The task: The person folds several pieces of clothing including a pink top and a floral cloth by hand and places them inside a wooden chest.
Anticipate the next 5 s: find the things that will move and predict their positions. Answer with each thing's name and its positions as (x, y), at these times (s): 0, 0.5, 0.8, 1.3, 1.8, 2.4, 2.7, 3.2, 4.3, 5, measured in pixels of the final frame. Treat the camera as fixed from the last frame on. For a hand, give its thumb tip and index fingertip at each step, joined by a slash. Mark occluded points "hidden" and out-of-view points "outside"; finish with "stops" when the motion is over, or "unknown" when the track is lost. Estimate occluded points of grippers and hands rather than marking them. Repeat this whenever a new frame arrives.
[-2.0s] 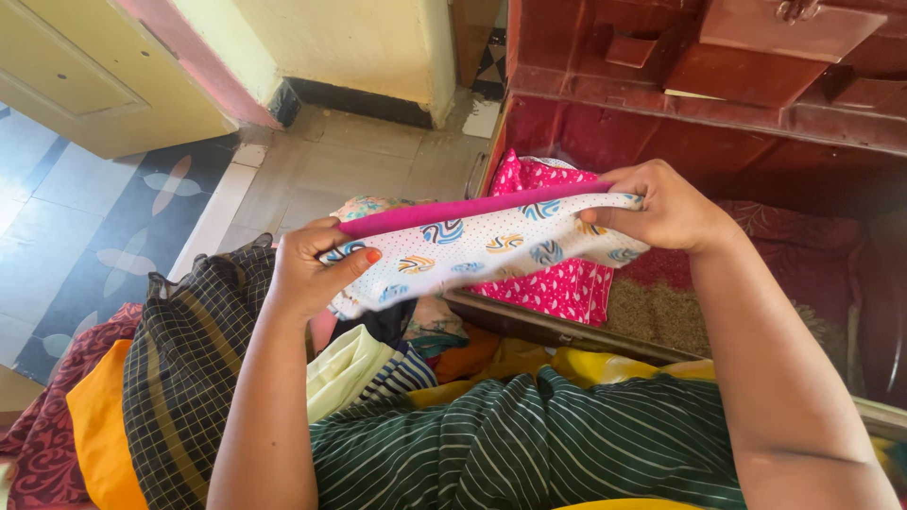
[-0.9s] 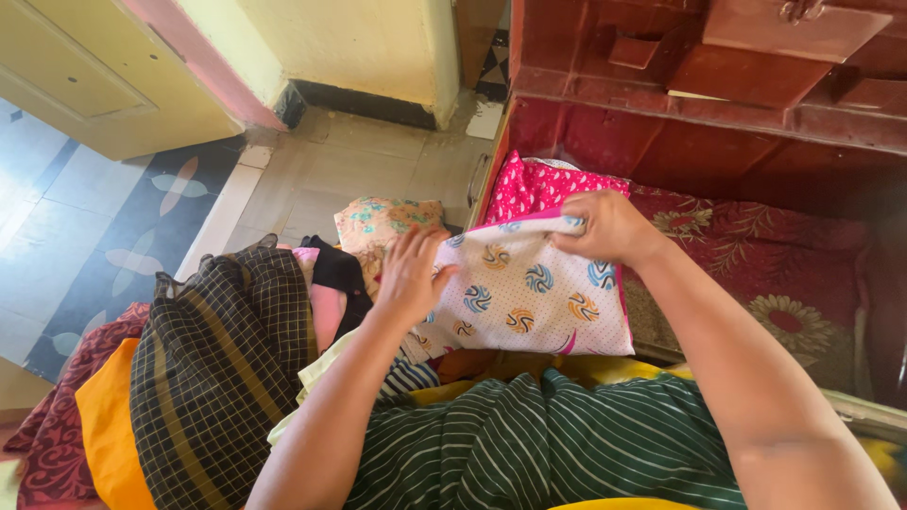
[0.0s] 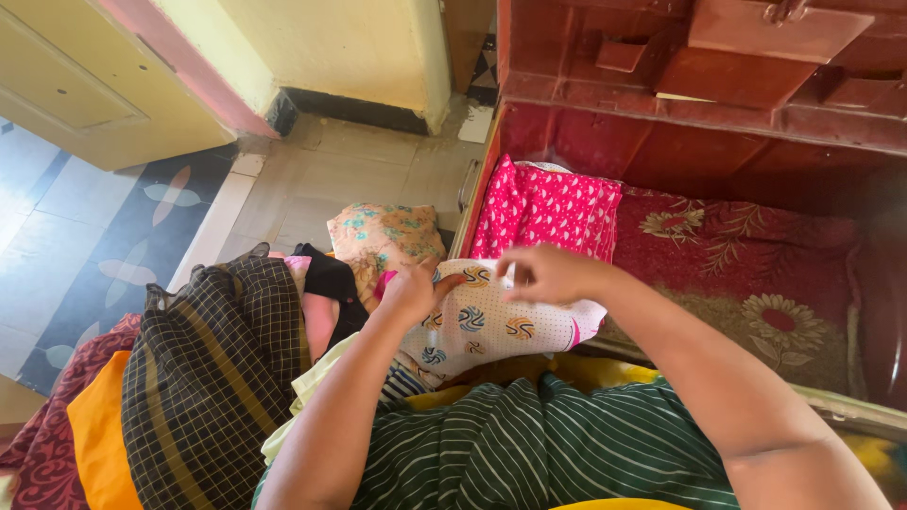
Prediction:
pink and white printed cloth: (489, 317) (481, 316) (476, 319) (487, 315) (490, 284) (536, 245) (613, 174) (598, 202) (528, 221) (533, 200)
left hand: (464, 278)/(435, 257) (461, 284)/(432, 276) (462, 303)/(438, 267) (485, 335)/(474, 288) (423, 289)/(422, 249) (402, 251)/(401, 223) (447, 272)/(436, 237) (469, 242)/(447, 206) stops
right hand: (508, 298)/(506, 284) (501, 318)/(498, 319) (499, 316)/(495, 315) (493, 335)/(486, 296) (509, 294)/(517, 260) (569, 184)/(551, 178) (644, 134)/(631, 123) (648, 157)/(632, 153) (495, 263)/(502, 226) (512, 251)/(504, 250)

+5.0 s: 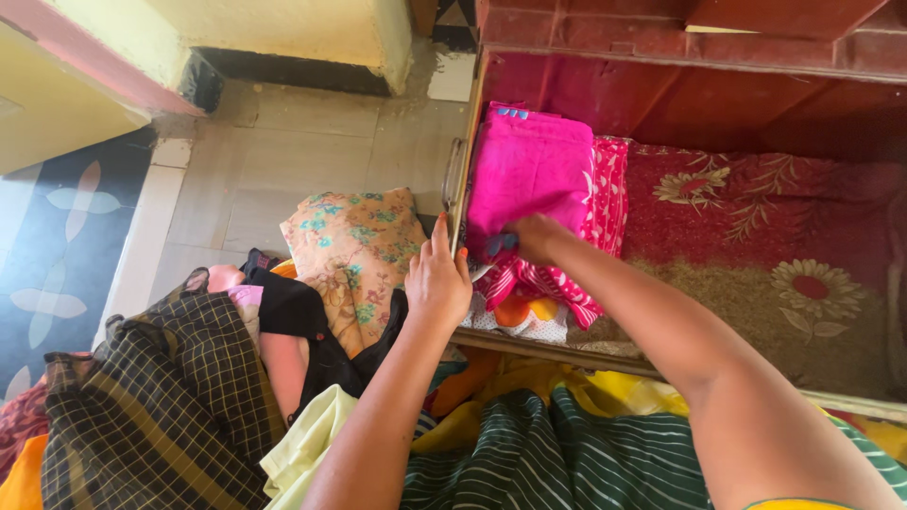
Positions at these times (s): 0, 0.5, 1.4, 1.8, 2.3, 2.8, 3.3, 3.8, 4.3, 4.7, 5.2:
pink and white printed cloth: (531, 184) (534, 206) (531, 202) (528, 194) (529, 197) (529, 209) stops
right hand: (510, 249)/(501, 246) (505, 271)/(498, 217) (498, 279)/(481, 252) (481, 257)/(473, 235) (485, 285)/(484, 234) (577, 194)/(593, 181) (559, 212)/(590, 180) (551, 241)/(552, 238) (550, 224)/(561, 211) (482, 285)/(480, 236) (490, 319)/(478, 254)

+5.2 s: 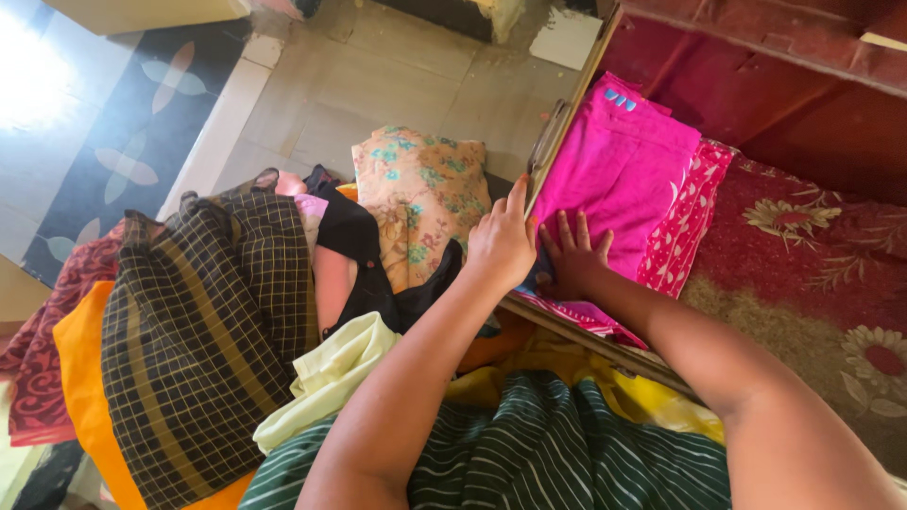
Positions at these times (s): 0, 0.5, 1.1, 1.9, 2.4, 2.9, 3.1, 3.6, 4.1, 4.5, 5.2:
pink and white printed cloth: (609, 187) (620, 212) stops
peach floral cloth with teal border: (418, 198) (418, 198) (418, 198) (422, 205) (418, 203) (408, 195) (417, 210) (452, 233) (457, 220) (458, 218) (385, 147)
black garment: (363, 258) (363, 258) (363, 258) (363, 258) (363, 258) (363, 258) (363, 258) (363, 258) (363, 258) (363, 258) (338, 204)
left hand: (532, 221)/(518, 175) (529, 226)/(517, 182) (532, 223)/(515, 180) (456, 252)/(433, 217) (470, 318)/(480, 253) (389, 204)/(372, 191) (405, 227)/(401, 208) (394, 210)/(401, 216) (442, 236)/(430, 235) (440, 226)/(437, 232) (310, 126)/(302, 117)
right hand: (537, 292)/(541, 225) (549, 297)/(540, 234) (524, 327)/(538, 306) (513, 332)/(542, 316) (513, 330)/(544, 315) (515, 331)/(543, 313) (517, 332)/(543, 313) (517, 330)/(543, 311) stops

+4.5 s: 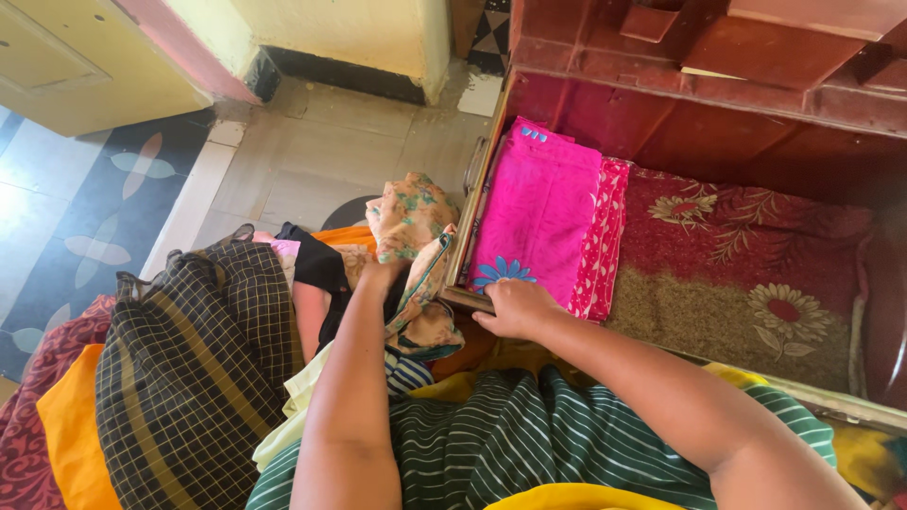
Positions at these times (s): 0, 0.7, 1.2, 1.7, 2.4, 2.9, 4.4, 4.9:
peach floral cloth with teal border: (418, 244) (348, 170) (269, 144) (280, 169) (480, 261) (472, 279) (452, 267) (481, 278)
black garment: (323, 269) (313, 230) (331, 283) (314, 264) stops
left hand: (403, 252)/(401, 260) (289, 160)/(282, 155) (280, 128)/(265, 117) (323, 150)/(311, 143) (542, 319)/(521, 274) (410, 258)/(398, 245) (486, 255)/(467, 201) (392, 227)/(395, 224)
right hand: (476, 318)/(496, 302) (476, 317)/(493, 298) (474, 317)/(491, 301) (474, 318)/(492, 300) (491, 327)/(490, 301) (541, 223)/(548, 208) (464, 329)/(492, 242) (541, 246)/(510, 255)

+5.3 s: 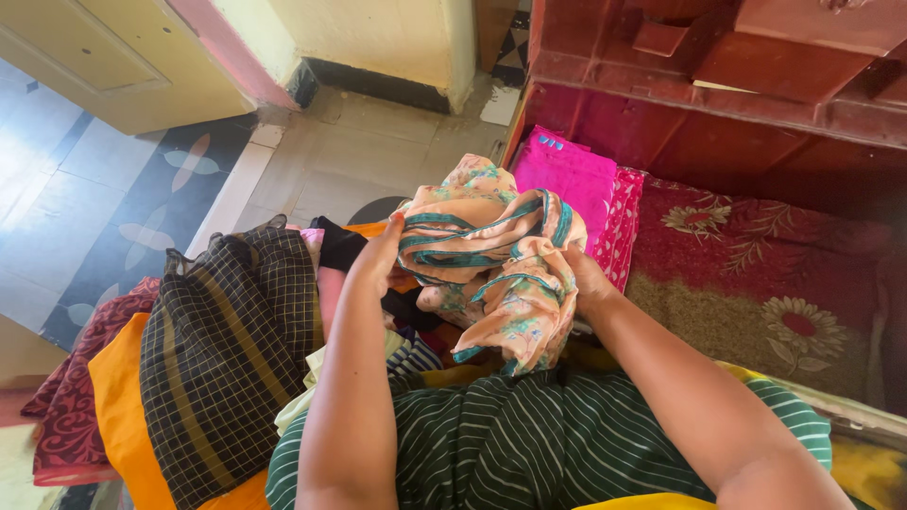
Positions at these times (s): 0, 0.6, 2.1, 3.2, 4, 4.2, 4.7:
peach floral cloth with teal border: (493, 262) (497, 257) (548, 245) (524, 265) (574, 243) (598, 235) (628, 256)
left hand: (397, 216)/(412, 238) (387, 219)/(395, 230) (427, 195)/(432, 186) (506, 187)/(542, 200) (435, 165)/(452, 149) (457, 188)/(443, 148) (522, 267)/(534, 234)
right hand: (554, 238)/(527, 243) (557, 240)/(531, 250) (672, 146)/(666, 146) (523, 297)/(573, 201) (658, 184)/(668, 150) (726, 178)/(738, 143) (728, 222)/(751, 190)

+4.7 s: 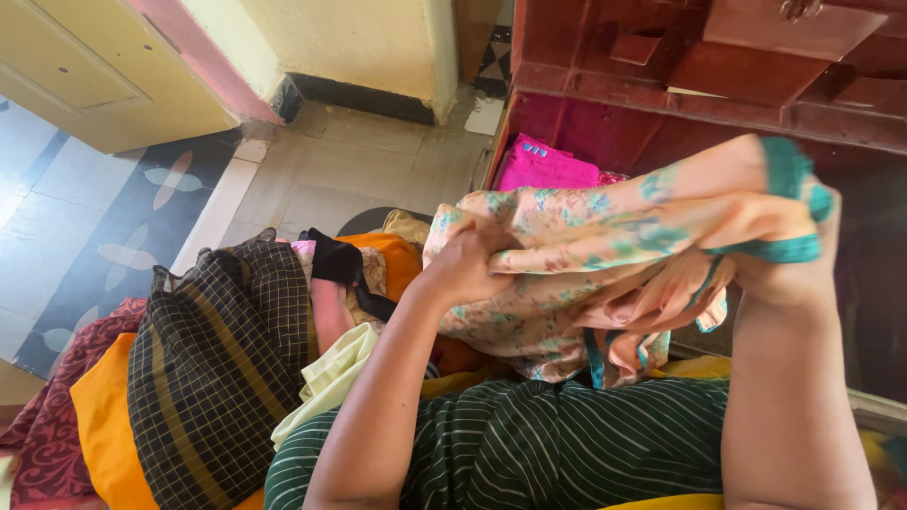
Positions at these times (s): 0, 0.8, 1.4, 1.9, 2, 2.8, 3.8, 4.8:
peach floral cloth with teal border: (609, 262) (613, 245) (512, 224) (517, 182) (493, 167) (496, 256) (506, 262) (537, 241)
left hand: (509, 277)/(519, 245) (398, 226)/(399, 219) (187, 231)/(165, 212) (160, 202)/(153, 188) (95, 208)/(84, 210) (450, 209)/(471, 173) (494, 275)/(482, 246) (459, 251)/(436, 223)
right hand: (699, 226)/(719, 195) (831, 162)/(872, 130) (857, 132)/(898, 99) (826, 104)/(856, 75) (816, 89)/(843, 63) (582, 216)/(597, 167) (547, 239)/(552, 230) (634, 174)/(638, 172)

